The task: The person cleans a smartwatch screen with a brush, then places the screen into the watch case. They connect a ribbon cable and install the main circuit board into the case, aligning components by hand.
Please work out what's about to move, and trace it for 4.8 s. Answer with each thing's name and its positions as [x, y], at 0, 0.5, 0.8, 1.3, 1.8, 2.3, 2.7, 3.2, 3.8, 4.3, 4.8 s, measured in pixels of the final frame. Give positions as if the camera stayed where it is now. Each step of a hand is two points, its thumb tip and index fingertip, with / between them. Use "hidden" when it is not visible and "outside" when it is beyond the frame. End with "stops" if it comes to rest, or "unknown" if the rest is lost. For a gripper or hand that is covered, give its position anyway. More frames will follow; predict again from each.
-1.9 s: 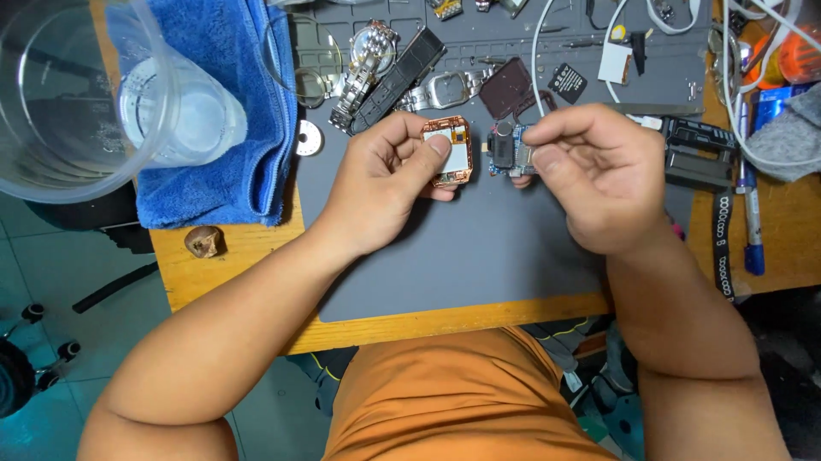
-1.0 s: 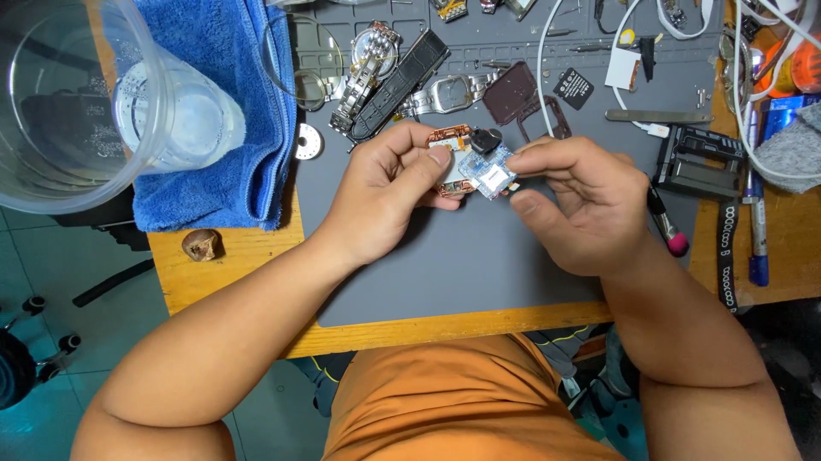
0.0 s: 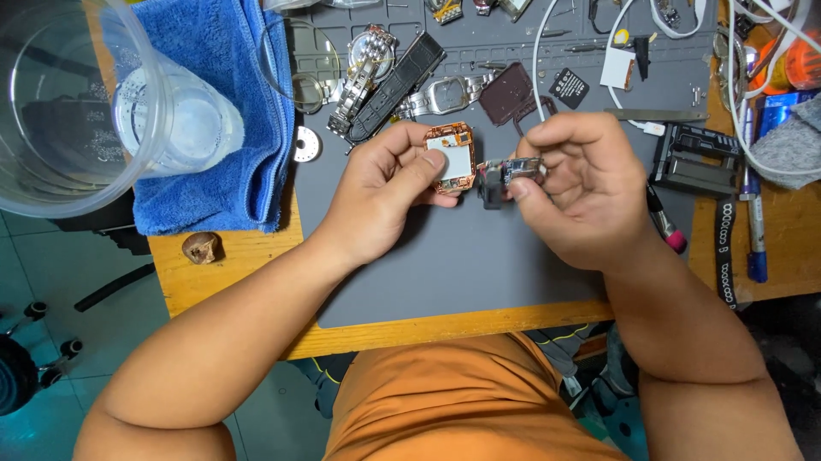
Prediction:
rose gold smartwatch case: [452, 158] [451, 156] [449, 155] [449, 154] [450, 154] [448, 154] [448, 163] [463, 190] [472, 193] [480, 204] [482, 211]
blue circuit board: [511, 173] [502, 174] [495, 171] [487, 169] [483, 171] [495, 188] [480, 232] [490, 239] stops
smartwatch screen with white back: [452, 159] [453, 158] [452, 156] [449, 155] [450, 154] [448, 154] [448, 165] [463, 190] [472, 193] [480, 204] [482, 209]
left hand: [440, 158]/[452, 149] [441, 156]/[452, 148] [439, 156]/[451, 148] [439, 156]/[454, 145] [442, 158]/[452, 146] [448, 162]/[452, 149] [452, 165]/[445, 164] [467, 189]/[456, 195] [458, 198]/[492, 140] [468, 221]/[501, 158] [469, 227]/[503, 167]
right hand: [515, 183]/[537, 140] [521, 174]/[561, 140] [510, 185]/[522, 152] [502, 192]/[505, 141] [499, 193]/[501, 145] [509, 187]/[509, 159] [485, 216]/[482, 216] [492, 177]/[482, 172] [497, 171]/[491, 167] [505, 180]/[501, 175] [512, 184]/[507, 182]

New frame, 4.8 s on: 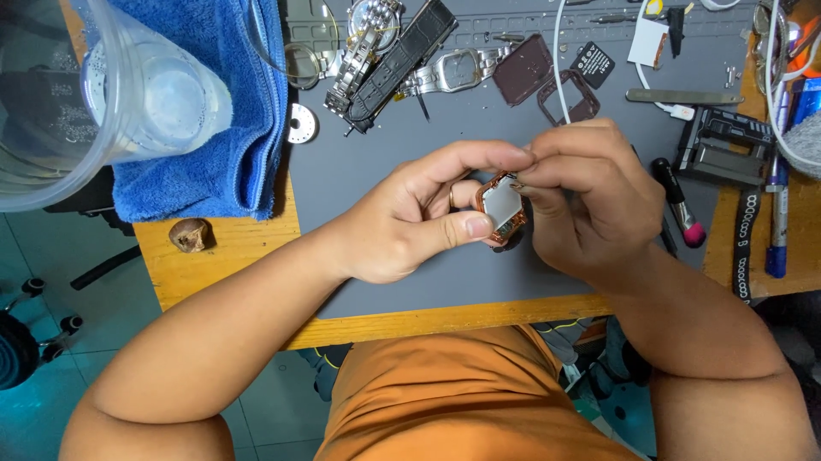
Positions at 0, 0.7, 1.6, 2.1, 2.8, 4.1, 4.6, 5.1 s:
rose gold smartwatch case: [500, 207] [499, 191] [475, 151] [494, 185] [489, 188] [470, 175] [460, 156] [465, 155]
smartwatch screen with white back: [500, 205] [501, 193] [474, 150] [493, 184] [489, 188] [498, 205] [485, 194] [492, 207]
left hand: [485, 226]/[524, 158] [490, 220]/[503, 135] [454, 147]/[481, 98] [472, 184]/[509, 125] [467, 181]/[514, 143] [482, 200]/[500, 142] [466, 171]/[483, 108] [474, 187]/[484, 108]
right hand: [536, 179]/[529, 175] [525, 161]/[523, 156] [511, 164]/[535, 132] [539, 157]/[522, 163] [543, 166]/[527, 173] [521, 164]/[521, 168] [518, 157]/[519, 153] [524, 165]/[531, 157]

